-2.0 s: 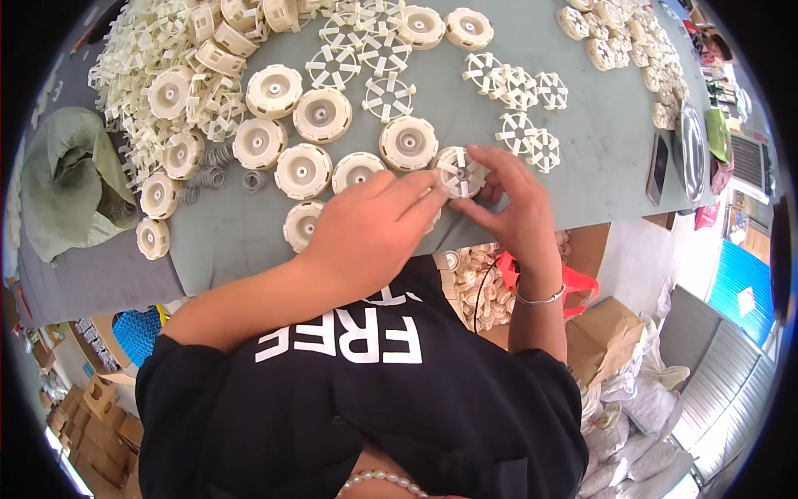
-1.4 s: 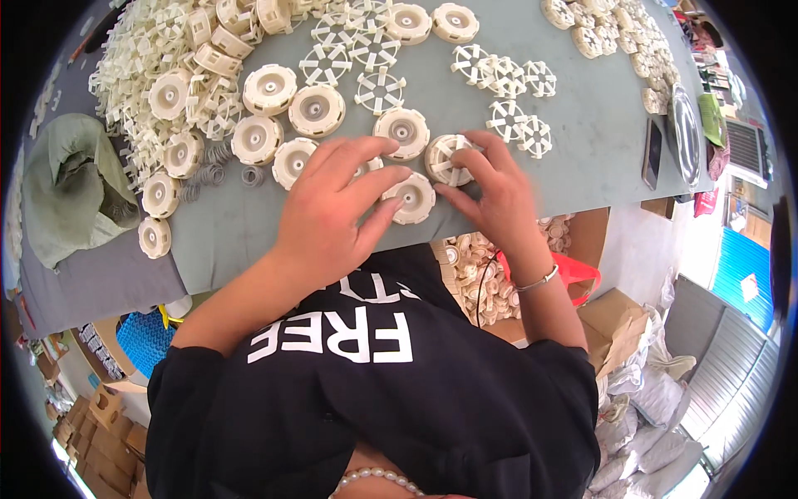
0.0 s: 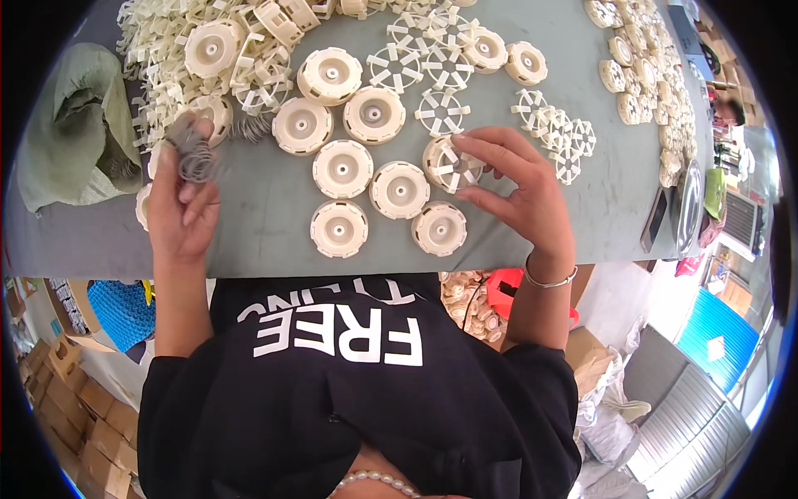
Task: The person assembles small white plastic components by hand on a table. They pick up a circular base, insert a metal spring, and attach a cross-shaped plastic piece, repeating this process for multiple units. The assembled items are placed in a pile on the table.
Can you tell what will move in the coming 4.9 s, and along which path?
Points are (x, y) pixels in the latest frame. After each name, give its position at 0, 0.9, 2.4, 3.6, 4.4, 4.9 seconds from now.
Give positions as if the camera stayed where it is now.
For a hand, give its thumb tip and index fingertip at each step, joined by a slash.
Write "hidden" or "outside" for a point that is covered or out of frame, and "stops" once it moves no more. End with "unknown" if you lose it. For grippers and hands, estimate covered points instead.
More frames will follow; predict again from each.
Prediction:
bunch of metal springs: (193, 152) (233, 171) (326, 195) hidden (372, 196) (401, 188)
round cream plastic base: (449, 162) (444, 160) (620, 123) stops
round cream plastic base: (399, 190) (399, 190) (399, 190) (447, 167) (563, 208) (636, 179)
round cream plastic base: (439, 228) (439, 228) (439, 228) (439, 228) (439, 228) (449, 177)
white spoked plastic piece: (456, 165) (449, 160) (623, 123) stops
white spoked plastic piece: (441, 111) (441, 111) (441, 111) (519, 171) (565, 206) (638, 179)
white spoked plastic piece: (565, 163) (565, 163) (565, 163) (565, 163) (565, 163) (554, 122)
left hand: (170, 145)/(197, 117) (208, 137)/(251, 109) (377, 197)/(380, 172) (447, 187)/(426, 141) (410, 234)/(416, 171) (438, 201)/(440, 163)
right hand: (463, 194)/(459, 142) (451, 194)/(452, 139) (416, 202)/(424, 172) (503, 195)/(527, 150) (558, 224)/(578, 191) (529, 125)/(562, 96)

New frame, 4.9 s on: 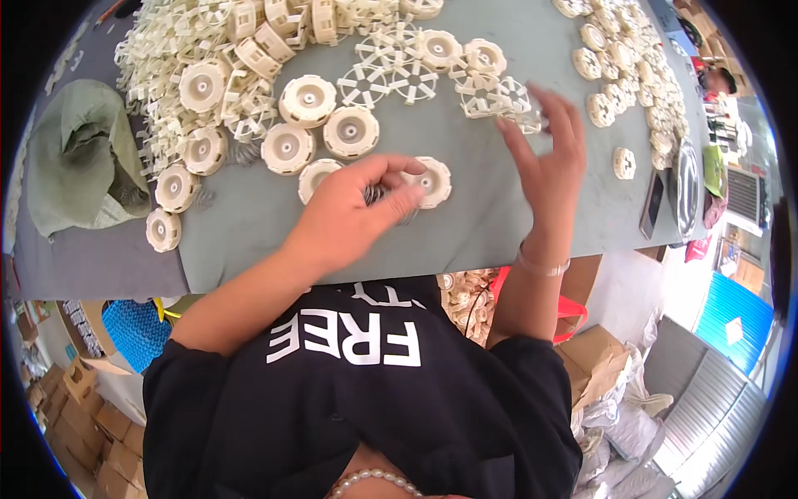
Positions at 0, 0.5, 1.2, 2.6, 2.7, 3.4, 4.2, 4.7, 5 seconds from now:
round cream plastic base: (426, 182) (422, 179) (422, 179) (429, 189) (429, 190) (429, 185) (423, 184) (527, 164) (598, 135)
white spoked plastic piece: (524, 116) (517, 142) (517, 142) (494, 254) (492, 259) (508, 234) (430, 186) (528, 163) (600, 135)
white spoked plastic piece: (509, 97) (509, 97) (509, 97) (509, 97) (509, 97) (509, 97) (509, 97) (509, 97) (529, 106)
left hand: (418, 206)/(419, 170) (394, 204)/(404, 200) (400, 193)/(396, 203) (422, 222)/(425, 164) (422, 222)/(424, 163) (422, 215)/(429, 157) (426, 200)/(422, 161) (389, 197)/(396, 144) (356, 163)/(369, 109)
right hand: (503, 123)/(531, 89) (418, 232)/(422, 205) (419, 231)/(428, 195) (526, 172)/(514, 159) (534, 180)/(524, 168) (494, 247)/(501, 223) (448, 216)/(454, 165) (523, 182)/(541, 139) (516, 120)/(534, 87)

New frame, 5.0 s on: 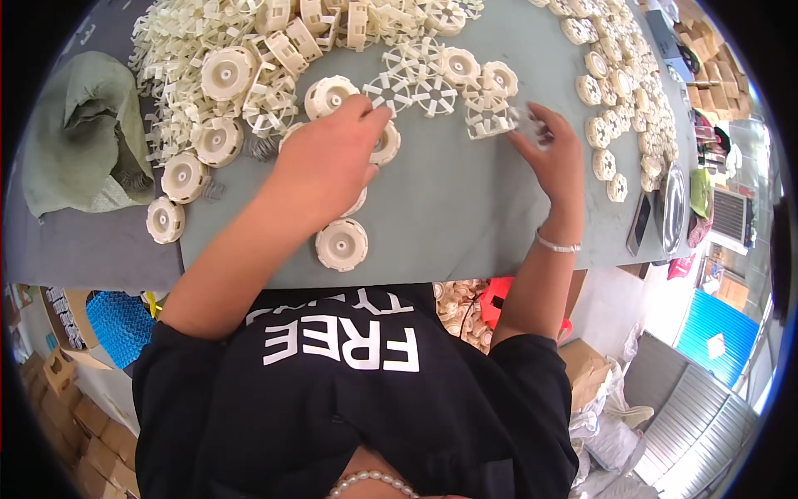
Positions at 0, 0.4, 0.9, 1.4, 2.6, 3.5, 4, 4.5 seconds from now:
bunch of metal springs: hidden hidden hidden hidden (341, 206) (305, 231) (328, 249) hidden
round cream plastic base: (380, 141) (417, 202) (418, 201) (416, 204) (574, 143) stops
white spoked plastic piece: (534, 127) (495, 195) (473, 189) (417, 203) (574, 142) stops
left hand: (367, 169)/(386, 118) (404, 226)/(433, 179) (412, 213)/(425, 184) (399, 208)/(398, 175) (369, 213)/(376, 189) (331, 237)/(340, 221) (331, 217)/(344, 246) (271, 211)/(292, 221)
right hand: (519, 139)/(537, 108) (491, 217)/(510, 180) (472, 217)/(488, 170) (424, 232)/(421, 184) (391, 231)/(399, 188) (380, 242)/(373, 199) (356, 262)/(361, 230) (371, 253)/(355, 240)

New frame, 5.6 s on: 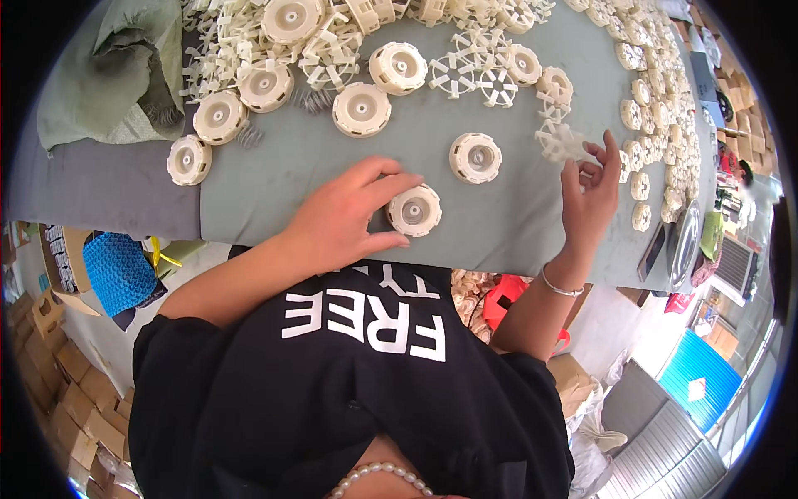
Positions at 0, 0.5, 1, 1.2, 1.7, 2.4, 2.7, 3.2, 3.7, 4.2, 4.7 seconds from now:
bunch of metal springs: hidden hidden (366, 212) (351, 205) (371, 217) hidden hidden hidden hidden hidden hidden
round cream plastic base: (414, 210) (414, 210) (414, 211) (414, 210) (414, 211) (629, 213) stops
round cream plastic base: (475, 157) (475, 157) (475, 157) (475, 157) (475, 157) (478, 165) (478, 183) (459, 195) (463, 196) (604, 172) (604, 172)
round cream plastic base: (555, 85) (555, 85) (555, 85) (555, 85) (555, 85) (555, 85) (555, 85) (555, 85) (555, 85) (555, 85) (518, 115)
round cream plastic base: (398, 67) (398, 67) (398, 67) (398, 67) (398, 67) (398, 67) (398, 67) (398, 67) (398, 67) (407, 44) (425, 42)
white spoked plastic piece: (567, 146) (550, 152) (564, 186) (548, 183) (418, 212) (630, 213) stops
white spoked plastic piece: (554, 135) (547, 137) (561, 171) (529, 154) (529, 154) (529, 158) (525, 178) (474, 203) (464, 195) (605, 172) (605, 172)
white spoked plastic piece: (554, 102) (554, 102) (554, 102) (554, 102) (554, 102) (554, 102) (554, 102) (554, 102) (554, 102) (558, 105) (532, 109)
left hand: (399, 241)/(419, 182) (404, 238)/(428, 183) (407, 237)/(414, 182) (392, 226)/(396, 180) (400, 223)/(406, 180) (457, 191)/(459, 137) (463, 212)/(466, 156) (452, 229)/(466, 168) (454, 203)/(459, 164) (406, 100)/(401, 42) (430, 77)/(437, 34)
right hand: (568, 159)/(596, 136) (539, 173)/(571, 150) (550, 209)/(577, 180) (538, 207)/(559, 174) (426, 237)/(420, 191) (516, 174)/(537, 139) (515, 199)/(536, 165) (480, 228)/(492, 182) (453, 219)/(481, 182) (538, 109)/(569, 88) (505, 119)/(528, 96)

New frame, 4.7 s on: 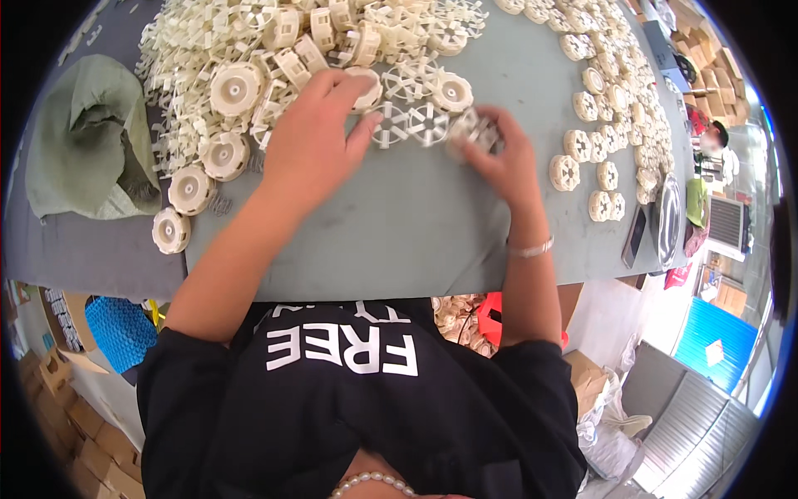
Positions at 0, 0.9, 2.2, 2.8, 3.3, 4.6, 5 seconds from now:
bunch of metal springs: hidden (323, 225) (337, 254) (340, 255) hidden (357, 221) (365, 219)
round cream plastic base: (466, 137) (377, 244) (381, 241) (384, 244) (382, 242) (567, 210) (567, 210)
white spoked plastic piece: (428, 125) (428, 125) (431, 224) (389, 243) (383, 243) (569, 210) (569, 210)
white spoked plastic piece: (478, 130) (474, 175) stops
left hand: (371, 122)/(370, 77) (336, 237)/(354, 218) (374, 261)/(378, 218) (368, 260)/(377, 220) (368, 258)/(373, 218) (363, 226)/(374, 192) (363, 233)/(371, 196)
right hand: (456, 144)/(476, 116) (393, 252)/(392, 233) (426, 250)/(439, 204) (378, 271)/(402, 228) (374, 279)/(391, 240) (362, 242)/(369, 208) (376, 240)/(377, 206)

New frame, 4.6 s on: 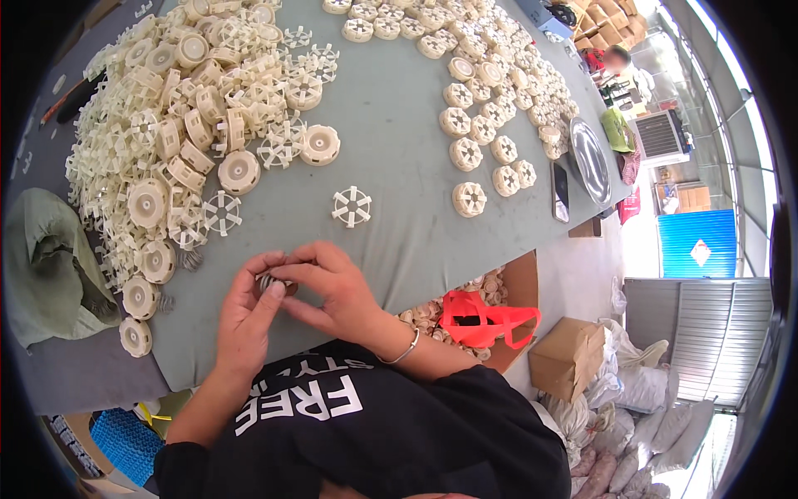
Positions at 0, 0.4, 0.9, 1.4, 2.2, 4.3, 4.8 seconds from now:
bunch of metal springs: (273, 284) (279, 280) (278, 274) (279, 289) (315, 332) (270, 295) (248, 318)
round cream plastic base: (225, 251) (225, 251) (225, 251) (225, 251) (225, 251) (278, 274) (269, 285)
white spoked plastic piece: (352, 206) (352, 206) (352, 206) (352, 206) (352, 206) (352, 206) (317, 248)
left hand: (279, 287)/(280, 255) (282, 293)/(278, 260) (276, 280)/(275, 262) (265, 275)/(272, 273) (318, 347)/(317, 316) (289, 299)/(265, 249) (281, 313)/(260, 271)
right hand: (286, 301)/(278, 271) (295, 295)/(284, 266) (291, 287)/(279, 261) (294, 304)/(286, 286) (388, 305)/(388, 294) (293, 281)/(277, 255) (342, 264)/(322, 218)

